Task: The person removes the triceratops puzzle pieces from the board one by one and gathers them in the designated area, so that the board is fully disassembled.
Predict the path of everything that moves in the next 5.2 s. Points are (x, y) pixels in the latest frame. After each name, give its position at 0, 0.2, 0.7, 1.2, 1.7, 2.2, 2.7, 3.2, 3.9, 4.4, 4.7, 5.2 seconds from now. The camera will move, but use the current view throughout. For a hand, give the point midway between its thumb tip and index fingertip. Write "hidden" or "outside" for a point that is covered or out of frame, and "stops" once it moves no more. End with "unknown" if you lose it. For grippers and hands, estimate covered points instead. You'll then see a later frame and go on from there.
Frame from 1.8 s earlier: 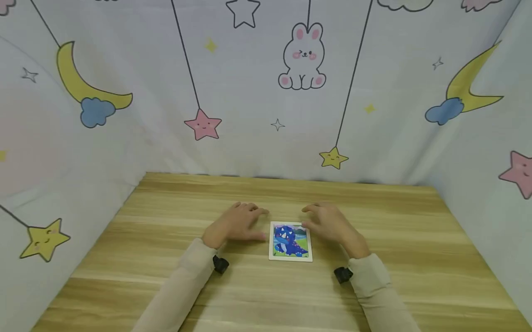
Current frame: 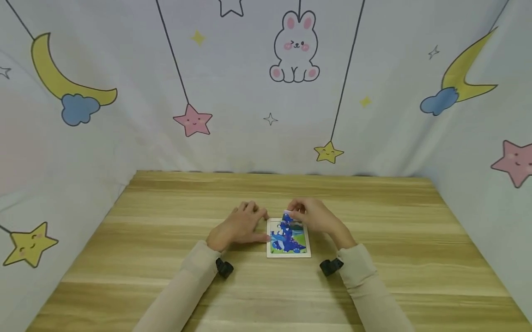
blue and pale pink puzzle piece: (287, 218) (304, 215) (321, 218) (321, 218) (320, 218) hidden hidden hidden hidden hidden hidden hidden
dark blue puzzle piece with white horn: (288, 227) (288, 227) (288, 227) (288, 227) (288, 227) (288, 227) (288, 227) (288, 227) (285, 226) (286, 227) (286, 226) (296, 220)
right hand: (284, 213) (298, 210) (315, 212) (315, 212) (314, 211) (301, 213) (289, 221) (284, 222) (283, 229) (282, 230) (284, 227) (295, 218)

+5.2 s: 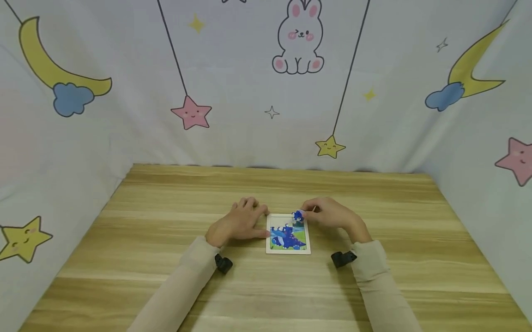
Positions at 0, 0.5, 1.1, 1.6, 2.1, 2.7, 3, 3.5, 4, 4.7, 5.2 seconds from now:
dark blue puzzle piece with white horn: (298, 216) (319, 202) (332, 207) (337, 213) (338, 214) hidden hidden hidden (339, 214) stops
teal mountain scenery puzzle piece: (298, 224) (298, 224) (298, 224) (298, 224) (298, 224) (298, 224) (298, 224) (298, 224) (298, 224) (299, 223) (310, 220)
right hand: (296, 214) (317, 201) (328, 203) (332, 207) (331, 207) (314, 210) (303, 216) (296, 220) (294, 227) (295, 220) (306, 213)

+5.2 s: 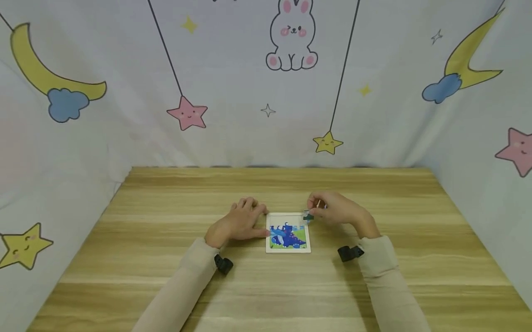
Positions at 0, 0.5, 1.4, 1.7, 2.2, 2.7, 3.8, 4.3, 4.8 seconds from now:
teal mountain scenery puzzle piece: (308, 218) (336, 205) (355, 211) stops
light blue puzzle piece: (277, 231) (277, 231) (277, 231) (277, 231) (277, 231) (277, 231) (277, 231) (278, 230) (285, 224)
right hand: (305, 211) (330, 201) (349, 204) (348, 204) (345, 203) (330, 202) (274, 231) (275, 231) (281, 220)

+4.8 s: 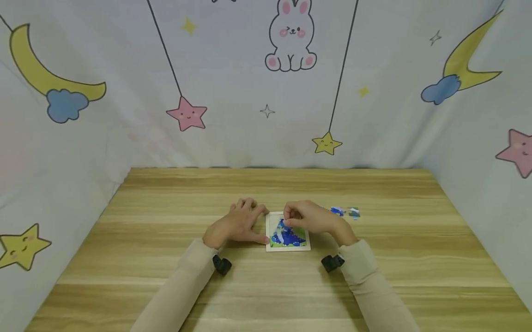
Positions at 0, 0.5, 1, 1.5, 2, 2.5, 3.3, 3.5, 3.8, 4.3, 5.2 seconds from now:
light blue puzzle piece: (284, 225) (319, 217) (323, 226) stops
dark blue puzzle piece: (288, 228) (288, 228) (288, 228) (288, 228) (288, 228) (287, 221) (290, 222) (290, 222) (309, 214) (335, 221) (341, 226)
right hand: (280, 221) (315, 212) (318, 220) (314, 217) (294, 223) (280, 222) (286, 216) (290, 216) (306, 208) (331, 212) (336, 216)

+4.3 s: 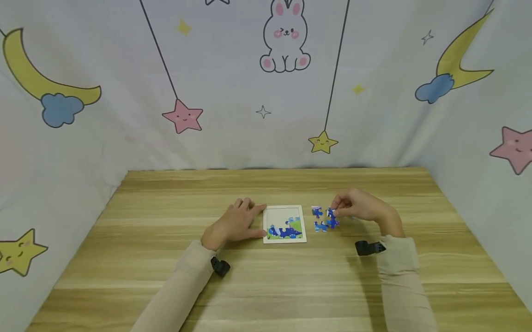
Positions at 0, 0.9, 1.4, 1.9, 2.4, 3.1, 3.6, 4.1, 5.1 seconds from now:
right hand: (328, 212) (333, 215) (312, 216) (291, 224) (292, 224) (290, 224) (291, 224) (287, 223) (292, 212)

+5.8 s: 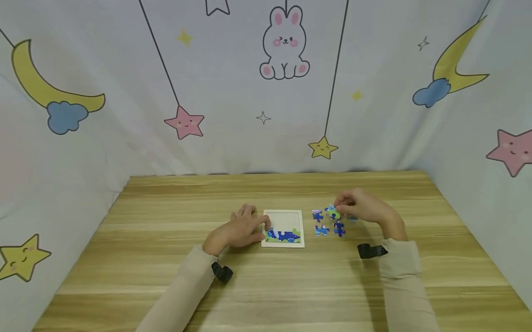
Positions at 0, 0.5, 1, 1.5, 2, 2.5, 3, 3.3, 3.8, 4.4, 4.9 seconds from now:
green and light blue puzzle piece: (333, 212) (354, 226) (355, 229) stops
right hand: (330, 209) (348, 221) (349, 224) (339, 219) (311, 218) (279, 229) (268, 237) stops

